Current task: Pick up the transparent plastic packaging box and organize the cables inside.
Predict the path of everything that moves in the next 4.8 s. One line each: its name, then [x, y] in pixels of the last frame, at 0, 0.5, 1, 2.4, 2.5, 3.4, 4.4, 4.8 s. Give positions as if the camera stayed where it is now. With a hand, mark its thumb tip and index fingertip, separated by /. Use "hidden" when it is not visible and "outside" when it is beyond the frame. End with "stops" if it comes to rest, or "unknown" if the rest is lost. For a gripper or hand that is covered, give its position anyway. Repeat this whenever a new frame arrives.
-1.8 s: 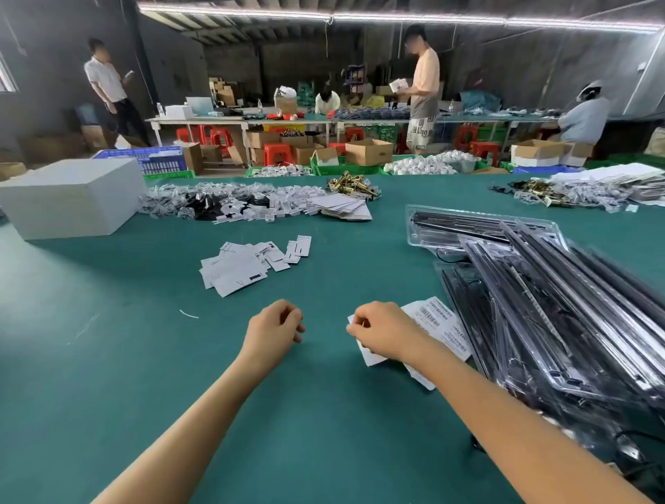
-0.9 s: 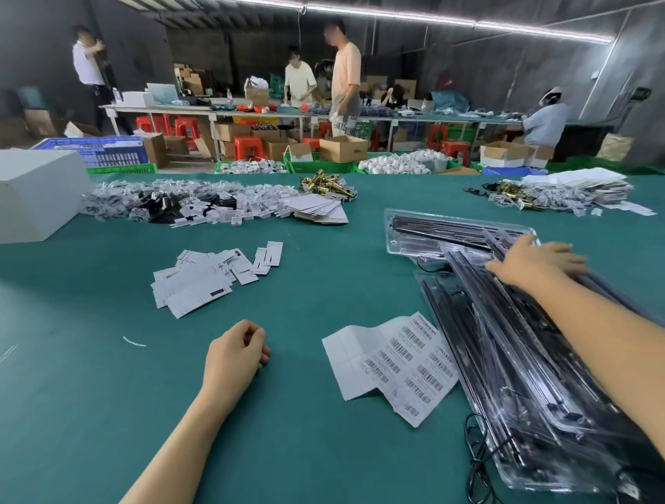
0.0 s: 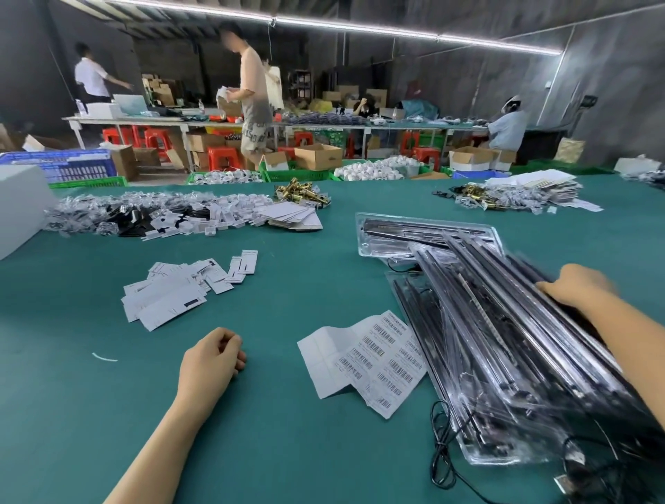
clear plastic blister package with black lamp: [582, 327] [582, 314] [604, 272] [450, 334] [442, 336] [439, 355] [284, 296] [248, 312]
black USB cable: hidden hidden hidden outside outside outside [455, 370] [374, 350]
left hand: [232, 339]/[242, 347] [233, 340]/[241, 348] [233, 340]/[241, 348] [342, 328]/[344, 331] [338, 330]/[340, 336] [324, 328]/[331, 331] [193, 321]/[188, 319] [207, 293]/[213, 292]
right hand: [535, 285]/[567, 294] [566, 286]/[592, 303] [592, 269]/[593, 261] [379, 323]/[394, 321] [458, 270]/[489, 279] [613, 264]/[622, 261] [384, 258]/[391, 282] [350, 300]/[343, 323]

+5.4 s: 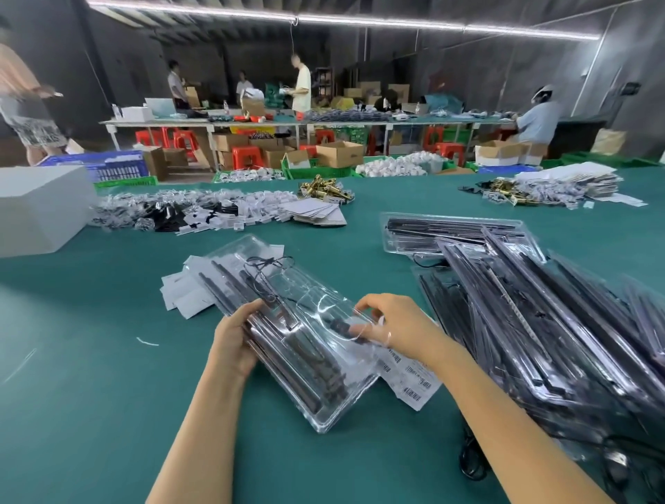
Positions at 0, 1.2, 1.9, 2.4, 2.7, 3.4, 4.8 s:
clear plastic blister package with black lamp: [293, 328] [310, 344] [320, 348] [323, 337] [298, 327] [255, 330] [271, 337]
black USB cable: [348, 330] [339, 306] [342, 314] [352, 316] [402, 345] [389, 375] [344, 295]
left hand: [266, 304]/[272, 304] [285, 308]/[278, 307] [298, 316]/[294, 313] [304, 311]/[296, 304] [281, 315]/[272, 305] [243, 318]/[230, 307] [337, 310]/[340, 281]
right hand: [344, 330]/[354, 318] [321, 302]/[338, 306] [336, 302]/[340, 314] [341, 312]/[345, 304] [336, 300]/[344, 328] [386, 377]/[404, 380] [356, 312]/[352, 318]

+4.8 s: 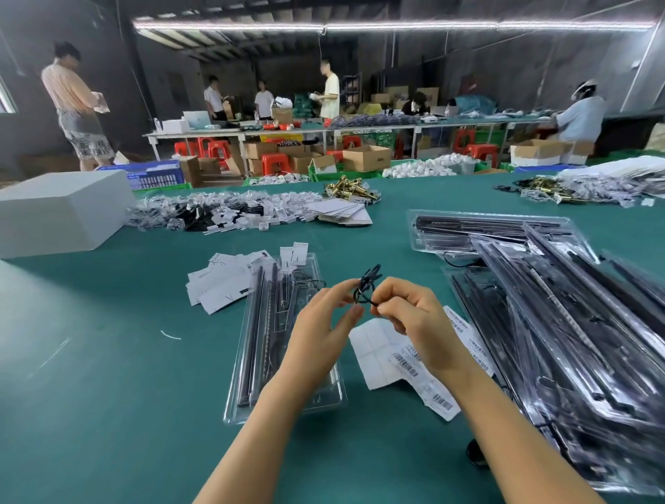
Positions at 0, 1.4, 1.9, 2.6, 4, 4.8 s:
black USB cable: [367, 288] [350, 320] [359, 319] [353, 311] [359, 304] [393, 320]
left hand: [360, 307]/[363, 275] [323, 320]/[346, 312] [342, 321]/[353, 321] [341, 308]/[341, 323] [356, 298]/[358, 313] [341, 296]/[350, 282]
right hand: [380, 308]/[376, 314] [363, 314]/[356, 309] [355, 319]/[352, 313] [369, 298]/[379, 308] [353, 323]/[341, 322] [385, 310]/[383, 317]

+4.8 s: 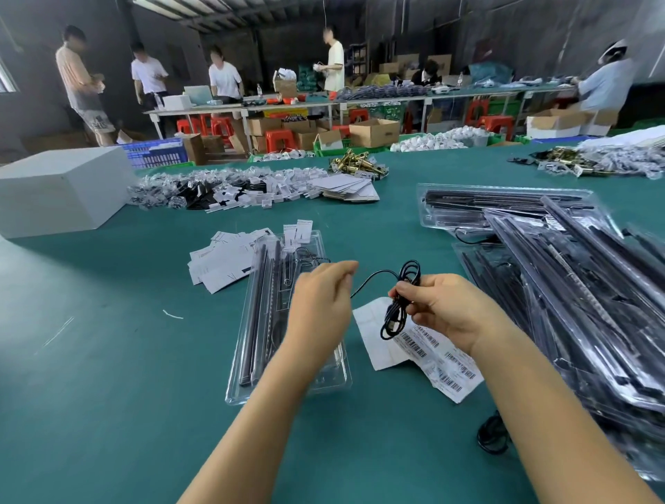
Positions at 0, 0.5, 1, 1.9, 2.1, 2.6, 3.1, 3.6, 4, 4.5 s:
clear plastic blister package with black lamp: [286, 315] [286, 315] [286, 315] [286, 315] [288, 316] [291, 316] [315, 294] [316, 294] [313, 295] [309, 297]
black USB cable: [400, 299] [382, 312] [362, 312] [362, 315] [370, 306] [374, 313] [381, 308] [372, 307] [341, 308] [312, 341]
left hand: [345, 275]/[355, 259] [351, 288]/[358, 291] [352, 299]/[359, 295] [325, 282]/[336, 277] [365, 327]/[322, 307] [342, 347]/[323, 312] [346, 346]/[332, 319] [311, 307]/[304, 344] [294, 304]/[296, 333] [299, 304]/[298, 337]
right hand: [392, 289]/[389, 296] [371, 301]/[368, 306] [360, 298]/[355, 306] [361, 301]/[358, 300] [363, 298]/[362, 298] [371, 297]/[372, 298] [378, 292]/[383, 293] [378, 292]/[378, 293] [348, 298]/[346, 292] [331, 336]/[318, 327]

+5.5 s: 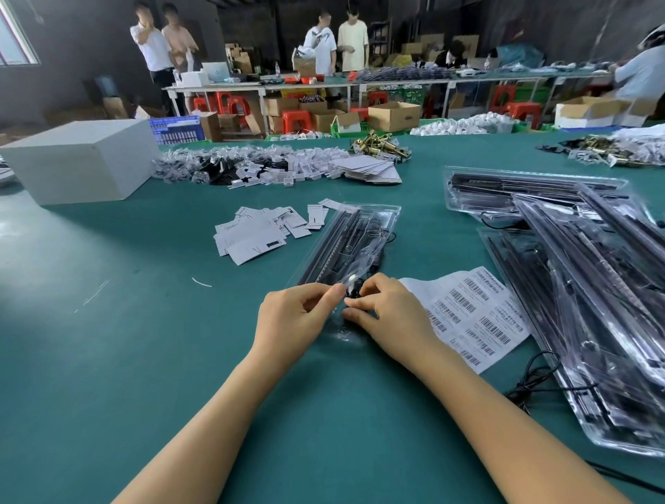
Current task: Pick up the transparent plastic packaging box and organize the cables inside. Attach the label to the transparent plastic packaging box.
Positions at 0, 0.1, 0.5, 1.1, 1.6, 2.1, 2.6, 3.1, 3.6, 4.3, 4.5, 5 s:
white product label: hidden hidden hidden hidden [242, 245] [394, 246] [409, 334] [398, 326] [384, 321] [386, 289] [376, 286] [363, 290]
left hand: [340, 286]/[343, 307] [348, 293]/[350, 301] [360, 309]/[350, 299] [260, 241]/[265, 234] [233, 256]/[239, 259] [365, 268]/[361, 268] [360, 342]/[366, 342] [368, 328]/[360, 330] [367, 320]/[356, 319] [379, 332]/[361, 314] [385, 344]/[363, 305] [392, 353]/[360, 309]
right hand: [340, 306]/[343, 301] [340, 305]/[343, 306] [345, 322]/[340, 304] [380, 293]/[349, 304] [380, 293]/[345, 304] [383, 279]/[356, 303] [381, 273]/[356, 306] [388, 272]/[357, 302] [376, 283]/[365, 302] [389, 281]/[399, 272] [377, 285]/[389, 270] [367, 284]/[391, 270]

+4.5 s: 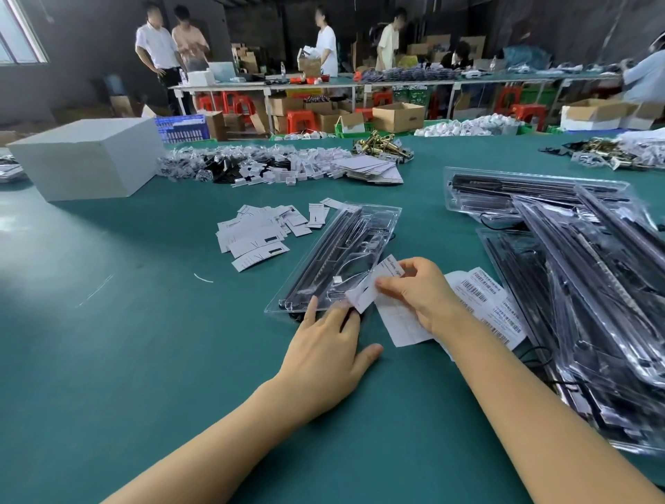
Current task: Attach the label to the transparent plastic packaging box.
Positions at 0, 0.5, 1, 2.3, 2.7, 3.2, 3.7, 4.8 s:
clear plastic blister package with black lamp: [339, 263] [339, 263] [338, 263] [345, 264] [344, 265] [344, 265] [347, 255] [306, 197]
black USB cable: [346, 281] [346, 281] [346, 281] [346, 281] [346, 281] [346, 281] [352, 278] [346, 253]
white product label: [374, 284] [361, 287] [357, 291] [355, 290] [354, 290] [356, 289] [368, 277] [361, 247]
left hand: [381, 340]/[361, 302] [388, 350]/[357, 306] [388, 350]/[359, 312] [308, 321]/[332, 320] [310, 323]/[334, 323] [330, 330]/[328, 326] [357, 313]/[350, 317] [339, 295]/[331, 270]
right hand: [375, 283]/[387, 268] [365, 282]/[389, 268] [360, 285]/[358, 286] [363, 295]/[359, 291] [348, 310]/[373, 295] [346, 306]/[367, 319] [362, 309]/[368, 295] [366, 299]/[369, 288]

